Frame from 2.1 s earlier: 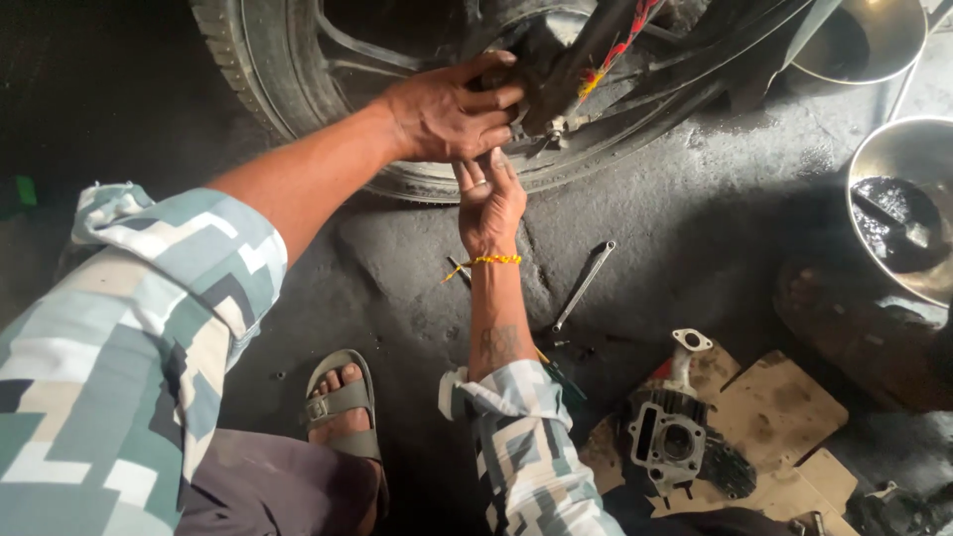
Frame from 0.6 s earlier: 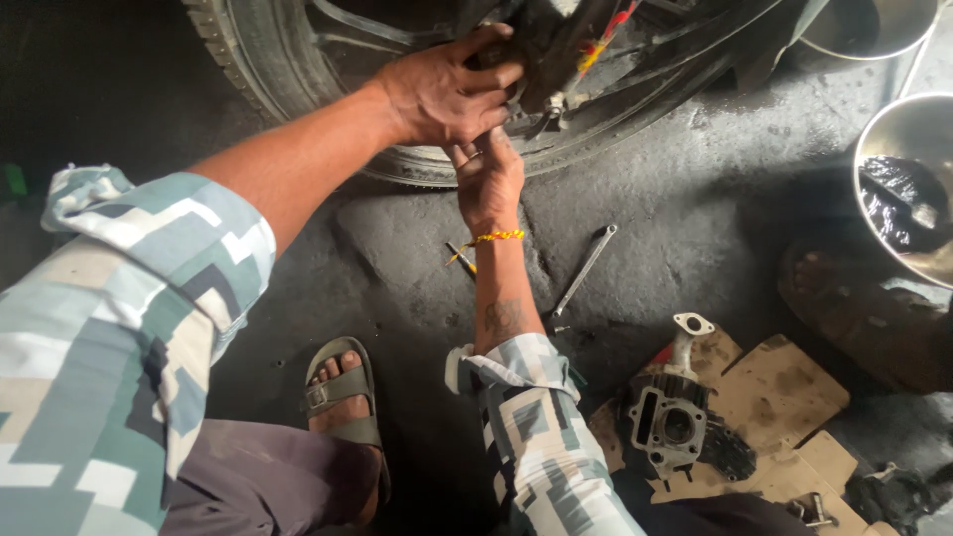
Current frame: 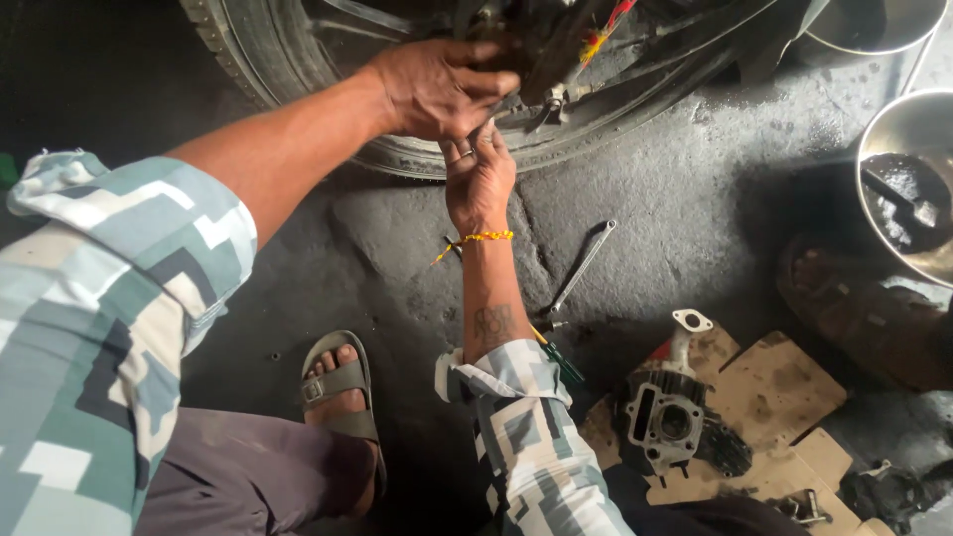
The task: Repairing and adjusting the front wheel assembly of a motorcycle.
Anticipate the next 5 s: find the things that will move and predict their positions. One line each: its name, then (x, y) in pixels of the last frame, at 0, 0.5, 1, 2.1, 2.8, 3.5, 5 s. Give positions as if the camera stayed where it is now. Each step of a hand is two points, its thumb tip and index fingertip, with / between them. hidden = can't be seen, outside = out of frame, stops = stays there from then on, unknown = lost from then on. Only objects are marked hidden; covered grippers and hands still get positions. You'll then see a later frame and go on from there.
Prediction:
thin threaded brake cable rod: (509, 110) (503, 111) (522, 109) (518, 106) (510, 111) (501, 132) hidden
left hand: (467, 111)/(473, 95) (464, 122)/(465, 108) (472, 113)/(479, 98) (483, 113)/(495, 92) (470, 121)/(475, 111) (464, 144)/(478, 121) (471, 161)/(490, 133)
right hand: (488, 123)/(478, 109) (494, 126)/(478, 108) (498, 117)/(483, 107) (496, 119)/(479, 116) (489, 127)/(475, 114) (483, 140)/(469, 132) (492, 158)/(487, 150)

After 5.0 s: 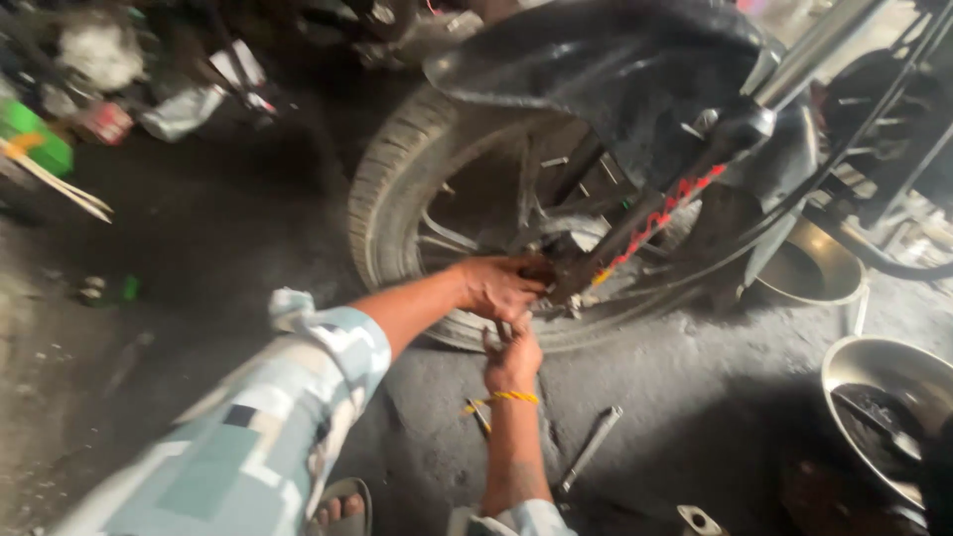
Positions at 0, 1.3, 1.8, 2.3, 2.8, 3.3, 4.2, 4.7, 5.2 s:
left hand: (507, 316)/(524, 297) (522, 304)/(529, 290) (523, 300)/(530, 288) (527, 295)/(526, 278) (529, 293)/(531, 278) (522, 292)/(520, 280) (510, 292)/(517, 281) (507, 285)/(524, 279) (501, 292)/(511, 283)
right hand: (520, 314)/(515, 306) (492, 315)/(500, 305) (496, 315)/(496, 316) (492, 308)/(492, 309) (490, 304)/(489, 307) (489, 306)/(491, 306) (484, 303)/(487, 295) (475, 295)/(476, 292) (485, 301)/(479, 305)

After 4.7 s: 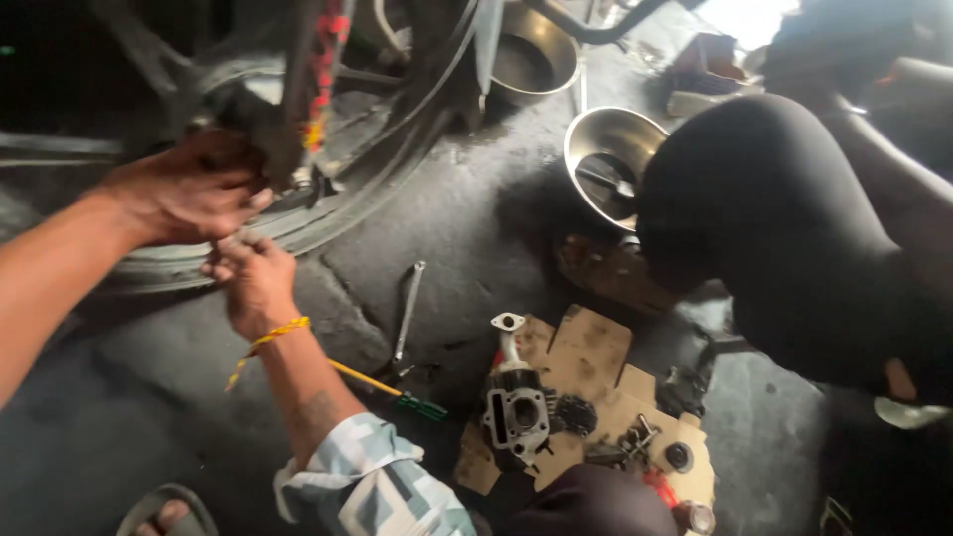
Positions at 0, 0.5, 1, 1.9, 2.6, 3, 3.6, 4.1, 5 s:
left hand: (246, 210)/(265, 194) (247, 220)/(254, 206) (263, 195)/(257, 180) (275, 182)/(271, 159) (249, 180)/(297, 95) (232, 192)/(294, 104) (227, 189)/(297, 104) (248, 191)/(295, 106) (235, 197)/(309, 110)
right hand: (225, 238)/(226, 233) (245, 239)/(239, 247) (255, 228)/(254, 226) (241, 224)/(249, 218) (249, 219)/(250, 219) (261, 224)/(256, 217) (238, 222)/(240, 217) (261, 224)/(247, 224) (286, 324)/(302, 315)

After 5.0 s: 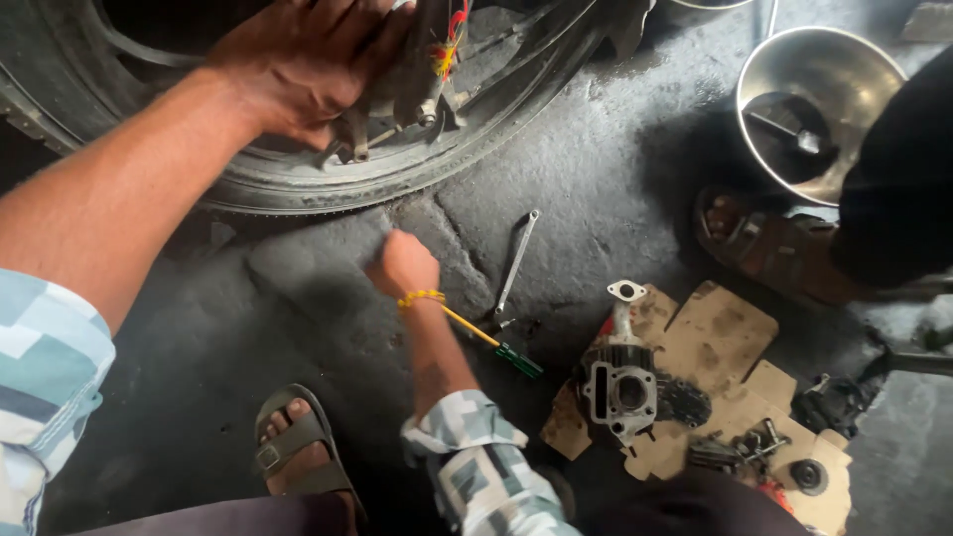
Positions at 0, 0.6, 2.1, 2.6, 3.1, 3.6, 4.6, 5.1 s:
yellow screwdriver with green handle: (476, 332) (517, 239) (628, 245) stops
left hand: (320, 116)/(407, 7) (324, 129)/(405, 5) (334, 133)/(398, 10) (334, 130)/(395, 12) (335, 134)/(394, 10) (336, 127)/(395, 9) stops
right hand: (369, 258)/(385, 250) (521, 211)/(522, 210) (340, 157)/(342, 150) (337, 157)/(335, 157) (339, 161)/(336, 160) (339, 157)/(338, 153) (338, 147)/(340, 132) (343, 149)/(334, 151)

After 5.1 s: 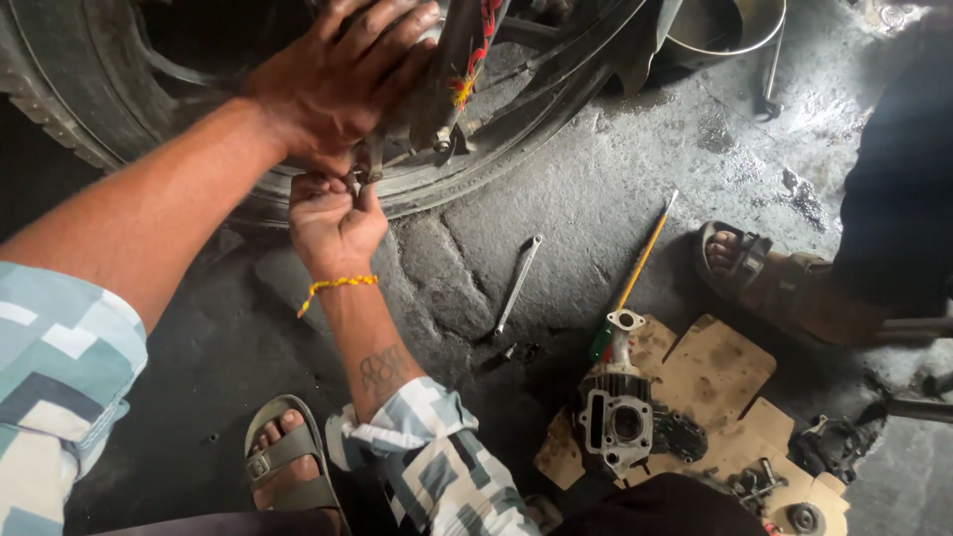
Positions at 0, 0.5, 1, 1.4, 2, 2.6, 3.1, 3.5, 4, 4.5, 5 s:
small brake adjuster nut: (356, 179) (355, 180) (360, 185) (360, 187) (362, 183) (391, 211) (378, 204) (378, 202) (386, 198) (392, 211) (383, 207)
metal drum brake lever arm: (374, 155) (370, 156) (371, 162) (362, 164) (366, 176) (370, 186) hidden hidden hidden (379, 186) (375, 188)
left hand: (366, 147)/(426, 43) (352, 151)/(424, 45) (372, 154)/(429, 51) (368, 160)/(430, 51) (378, 136)/(429, 43) (371, 183)/(444, 82) (371, 187)/(447, 74) (382, 176)/(446, 79) (373, 182)/(445, 74) (368, 190)/(444, 84) (380, 177)/(435, 80)
right hand: (368, 168)/(361, 170) (362, 172)/(362, 176) (363, 175)/(359, 172) (377, 177)/(379, 193) (390, 195)/(394, 203) (402, 195)/(394, 201) (395, 192)/(382, 196) (397, 191)/(389, 198) (399, 186)/(397, 196) (395, 190)/(397, 205) (382, 193)/(388, 204)

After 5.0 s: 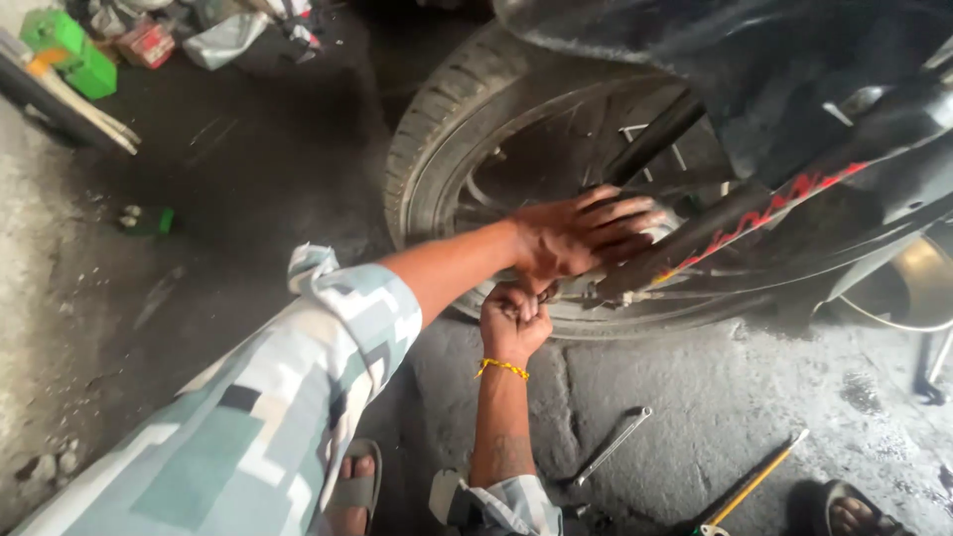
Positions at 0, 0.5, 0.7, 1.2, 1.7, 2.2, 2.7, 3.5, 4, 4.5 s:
left hand: (558, 285)/(648, 241) (552, 293)/(647, 245) (560, 287)/(648, 242) (550, 289)/(647, 244) (554, 291)/(644, 246) (562, 288)/(644, 246) (553, 293)/(644, 246) (553, 289)/(645, 240) (545, 300)/(641, 239) (543, 291)/(644, 238)

